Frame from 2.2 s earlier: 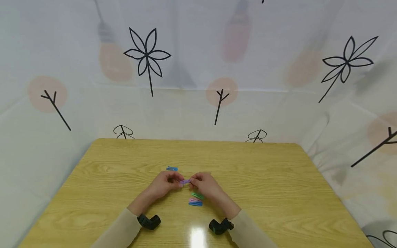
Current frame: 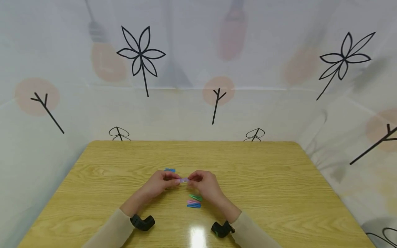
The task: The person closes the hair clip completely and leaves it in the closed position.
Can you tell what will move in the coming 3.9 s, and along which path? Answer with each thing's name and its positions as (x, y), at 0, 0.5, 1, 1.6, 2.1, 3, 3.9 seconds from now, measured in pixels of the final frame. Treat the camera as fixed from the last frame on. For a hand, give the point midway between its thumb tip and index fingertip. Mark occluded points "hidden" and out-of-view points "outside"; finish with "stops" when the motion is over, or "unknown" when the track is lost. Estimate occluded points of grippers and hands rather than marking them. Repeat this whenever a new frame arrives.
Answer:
purple snap hair clip: (184, 180) (185, 178) (186, 178) (191, 185) (197, 193) stops
left hand: (185, 180) (186, 178) (187, 180) (193, 186) (200, 190) (204, 177) (205, 174)
right hand: (193, 182) (194, 181) (194, 180) (199, 185) (206, 194) (214, 174) (212, 177)

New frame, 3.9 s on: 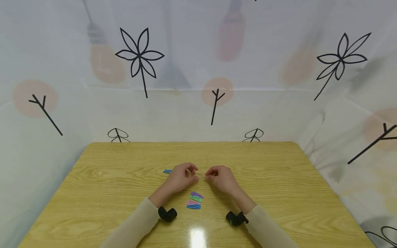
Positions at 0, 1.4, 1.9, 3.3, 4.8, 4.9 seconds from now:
beige snap hair clip: (202, 175) (202, 172) (201, 174) (202, 187) (201, 191) (201, 191)
left hand: (204, 175) (205, 174) (203, 176) (205, 187) (197, 179) (194, 178)
right hand: (211, 178) (210, 174) (210, 176) (209, 187) (204, 178) (202, 178)

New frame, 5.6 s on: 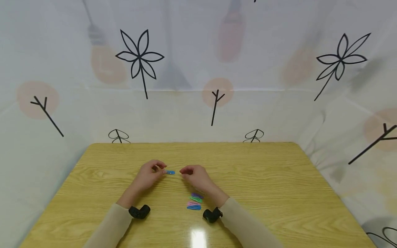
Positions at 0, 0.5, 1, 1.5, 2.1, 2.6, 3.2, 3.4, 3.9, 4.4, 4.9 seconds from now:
blue snap hair clip: (169, 172) (169, 172) (169, 173) (170, 169) (176, 170) (179, 172) (185, 176) (186, 176) (188, 179) (191, 179) (193, 180)
left hand: (171, 170) (170, 172) (171, 174) (172, 169) (178, 172) (180, 174) (185, 177) (187, 178) (189, 180) (191, 181) (194, 181)
right hand: (186, 175) (177, 174) (177, 177) (179, 172) (184, 172) (188, 173) (192, 177) (193, 177) (196, 179) (199, 181) (201, 180)

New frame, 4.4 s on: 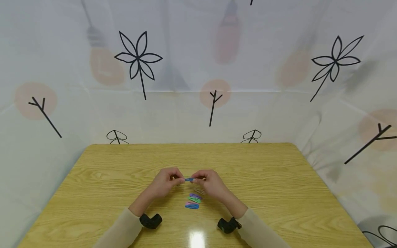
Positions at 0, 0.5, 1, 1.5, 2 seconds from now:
blue snap hair clip: (189, 179) (191, 180) (194, 181) (197, 182) (197, 184)
left hand: (189, 181) (192, 182) (196, 181) stops
right hand: (197, 181) (199, 181) (203, 181) (206, 183) (206, 186)

